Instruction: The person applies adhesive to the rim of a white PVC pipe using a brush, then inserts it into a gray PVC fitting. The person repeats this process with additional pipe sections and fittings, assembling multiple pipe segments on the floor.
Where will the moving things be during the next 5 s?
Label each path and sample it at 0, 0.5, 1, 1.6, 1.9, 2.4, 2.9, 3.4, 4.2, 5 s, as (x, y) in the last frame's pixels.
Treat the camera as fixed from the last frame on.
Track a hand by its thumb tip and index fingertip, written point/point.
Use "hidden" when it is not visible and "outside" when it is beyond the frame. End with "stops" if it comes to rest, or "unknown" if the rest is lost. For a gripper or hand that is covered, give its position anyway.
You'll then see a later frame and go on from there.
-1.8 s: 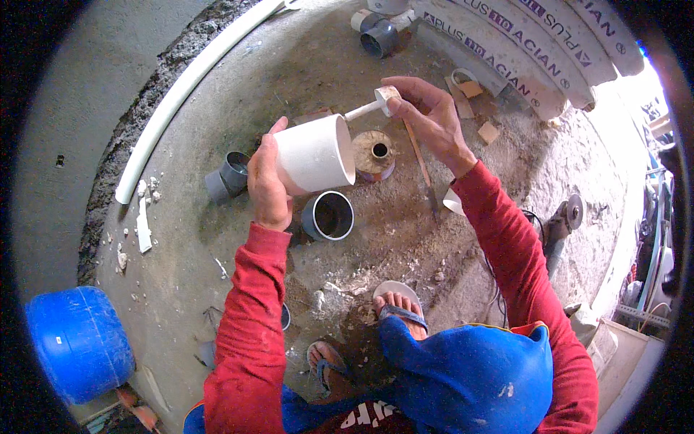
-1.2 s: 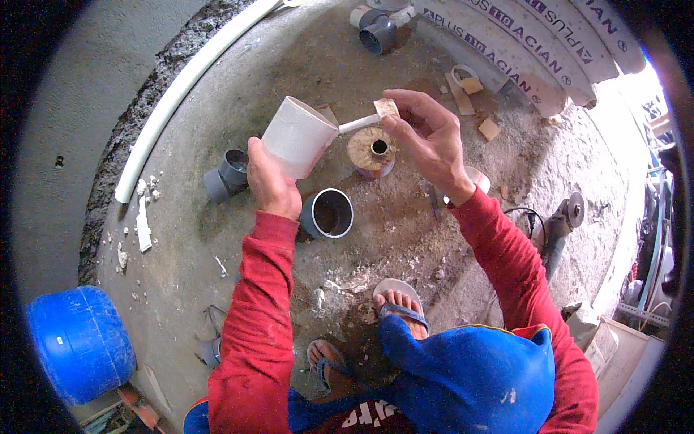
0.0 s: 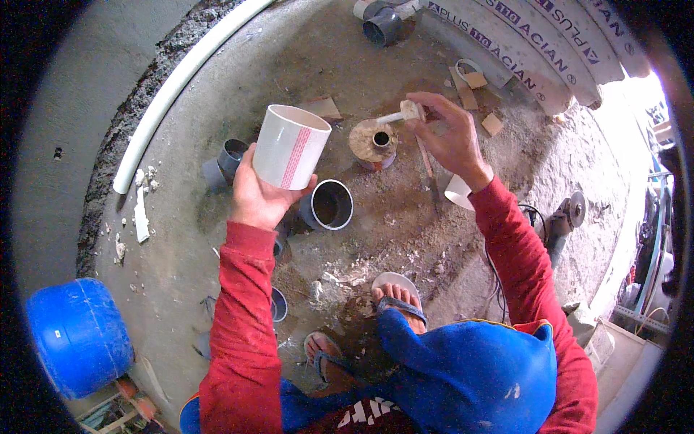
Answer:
short white PVC pipe with red stripe: (291, 148) (281, 176) (281, 175) (292, 171) (306, 152) (332, 126) (338, 125) (327, 119) (324, 134) (334, 143)
glue can cap with applicator brush: (400, 114) (381, 142) (395, 142) (395, 139) (399, 125) (419, 110) (403, 108) (398, 110) (401, 101) (384, 92)
left hand: (252, 147)/(284, 135) (237, 174)/(270, 157) (236, 184)/(266, 163) (245, 174)/(283, 165) (262, 152)/(296, 148) (295, 110)/(318, 118) (299, 113)/(325, 119) (295, 120)/(327, 116) (288, 112)/(316, 131) (298, 123)/(312, 109)
right hand: (409, 124)/(407, 98) (380, 151)/(370, 137) (395, 154)/(388, 137) (398, 153)/(390, 131) (396, 125)/(399, 110) (434, 103)/(427, 101) (412, 109)/(411, 94) (411, 113)/(407, 95) (419, 107)/(407, 81) (394, 87)/(386, 74)

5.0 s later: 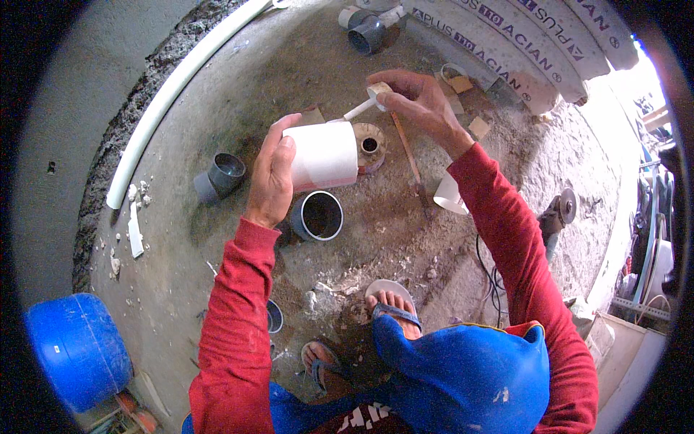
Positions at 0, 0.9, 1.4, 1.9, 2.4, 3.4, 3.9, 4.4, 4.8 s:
short white PVC pipe with red stripe: (321, 155) (303, 129) (314, 140) (299, 136) (261, 159) (273, 165) (321, 145) (329, 138) (339, 127)
glue can cap with applicator brush: (369, 102) (367, 117) (368, 108) (358, 130) (372, 137) (381, 141) (402, 135) (410, 115) (394, 113)
left hand: (284, 137)/(299, 122) (260, 125)/(274, 122) (276, 128)/(283, 117) (254, 127)/(271, 122) (214, 155)/(235, 145) (229, 161)/(252, 153) (285, 129)/(301, 132) (294, 119)/(312, 125) (302, 107)/(326, 114)
right hand: (378, 97)/(370, 83) (375, 122)/(376, 99) (377, 111)/(378, 82) (376, 146)/(372, 111) (378, 147)/(365, 128) (385, 153)/(376, 132) (408, 127)/(408, 124) (424, 104)/(417, 109) (404, 109)/(404, 97)

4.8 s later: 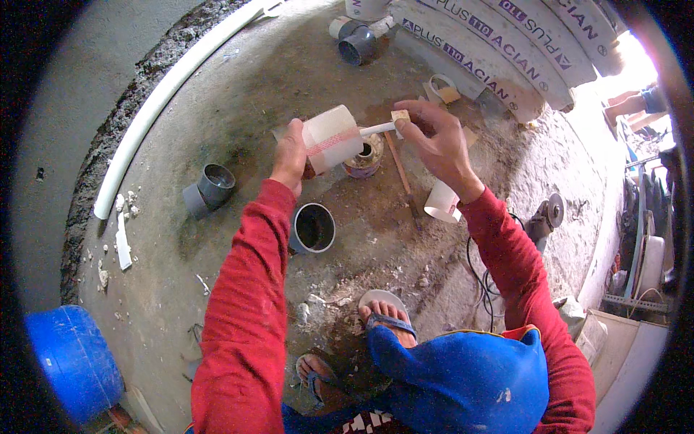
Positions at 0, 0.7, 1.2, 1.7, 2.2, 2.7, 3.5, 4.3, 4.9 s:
short white PVC pipe with red stripe: (331, 139) (320, 138) (321, 150) (303, 129) (299, 128) (294, 133) (277, 145) (279, 153) (280, 164)
glue can cap with applicator brush: (387, 125) (369, 106) (373, 101) (372, 129) (369, 106) (374, 116) (348, 109) (357, 108) (347, 107)
left hand: (295, 118)/(318, 126) (279, 119)/(298, 126) (281, 130)/(298, 116) (252, 123)/(277, 117) (253, 123)/(277, 124) (261, 138)/(296, 130) (254, 155)/(293, 137) (235, 156)/(279, 144) (230, 143)/(254, 138)
right hand: (398, 121)/(397, 109) (383, 103)/(381, 83) (381, 90)/(376, 87) (385, 120)/(379, 113) (382, 104)/(380, 91) (389, 118)/(388, 100) (369, 113)/(365, 92) (370, 109)/(369, 95) (363, 110)/(358, 83)

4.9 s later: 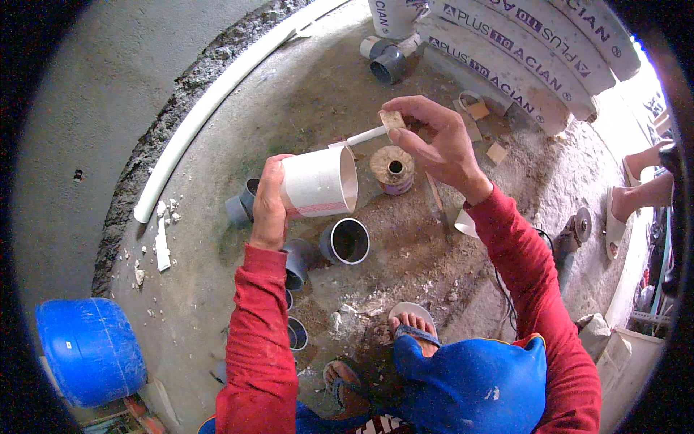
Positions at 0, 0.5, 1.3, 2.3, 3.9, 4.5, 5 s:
short white PVC pipe with red stripe: (318, 182) (307, 169) (311, 165) (152, 274) (284, 188) (361, 154) (358, 157)
glue can cap with applicator brush: (376, 131) (380, 160) (389, 158) (403, 160) (428, 163) (422, 128) (408, 129)
left hand: (272, 162)/(293, 158) (267, 157)/(279, 157) (270, 160)/(305, 155) (148, 289)/(156, 261) (242, 194)/(273, 186) (323, 144)/(344, 148) (321, 145)/(344, 152)
right hand: (391, 134)/(386, 109) (398, 165)/(388, 132) (409, 168)/(400, 136) (402, 167)/(397, 146) (436, 153)/(438, 149) (445, 122)/(435, 117) (421, 127)/(423, 110)

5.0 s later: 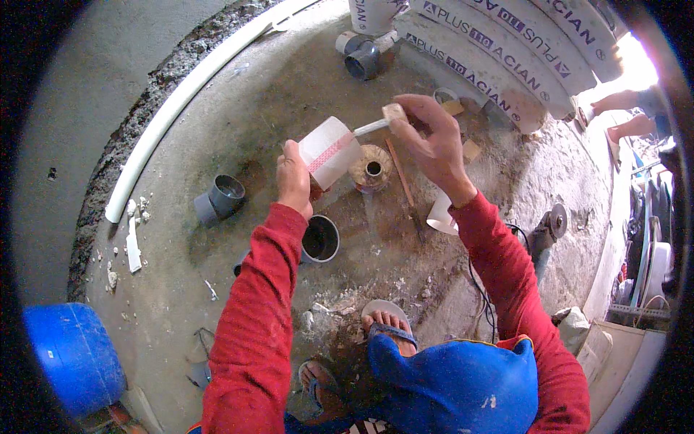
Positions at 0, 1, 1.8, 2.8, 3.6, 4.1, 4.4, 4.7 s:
short white PVC pipe with red stripe: (329, 152) (314, 164) (302, 172) (291, 161) (238, 221) (242, 230) (262, 228) (267, 229)
glue can cap with applicator brush: (381, 123) (373, 103) (351, 110) (361, 149) (388, 156) (379, 170) (374, 163) (374, 167)
left hand: (291, 139)/(314, 147) (306, 201)/(271, 147) (298, 210)/(258, 158) (257, 163)/(296, 153) (205, 232)/(248, 210) (206, 237)/(247, 219) (222, 231)/(262, 219) (225, 232)/(267, 219)
right hand: (393, 121)/(397, 104) (394, 85)/(384, 72) (373, 105)/(369, 78) (377, 170)/(391, 139) (399, 166)/(388, 143) (379, 178)/(368, 163) (379, 172)/(368, 164) (375, 177)/(368, 169)

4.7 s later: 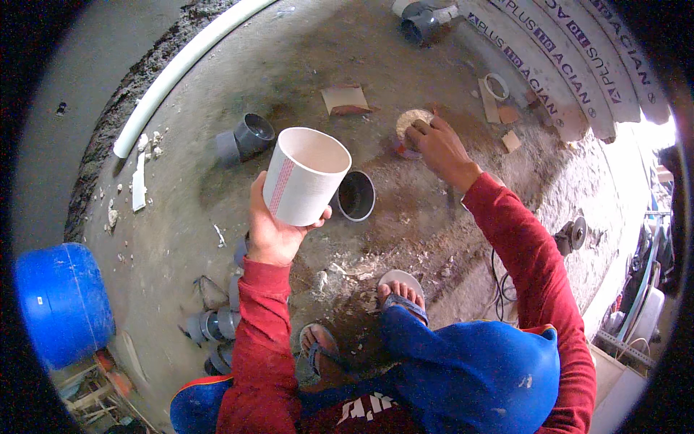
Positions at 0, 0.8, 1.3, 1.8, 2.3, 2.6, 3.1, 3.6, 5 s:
short white PVC pipe with red stripe: (305, 176) (410, 166) (382, 190) (372, 195) (369, 195) (368, 195) (363, 194) (361, 193) (358, 189)
left hand: (256, 173)/(306, 166) (386, 203)/(402, 188) (356, 223)/(320, 184) (355, 212)/(326, 178) (355, 212)/(327, 177) (355, 212)/(328, 178) (355, 213)/(332, 180) (354, 214)/(332, 180) (360, 219)/(336, 189)
right hand: (419, 144)/(413, 134) (411, 195)/(430, 149) (397, 212)/(392, 161) (388, 222)/(378, 169) (383, 221)/(372, 169) (376, 216)/(373, 161) (374, 170)/(370, 143) (370, 174)/(366, 145) (365, 189)/(362, 159)

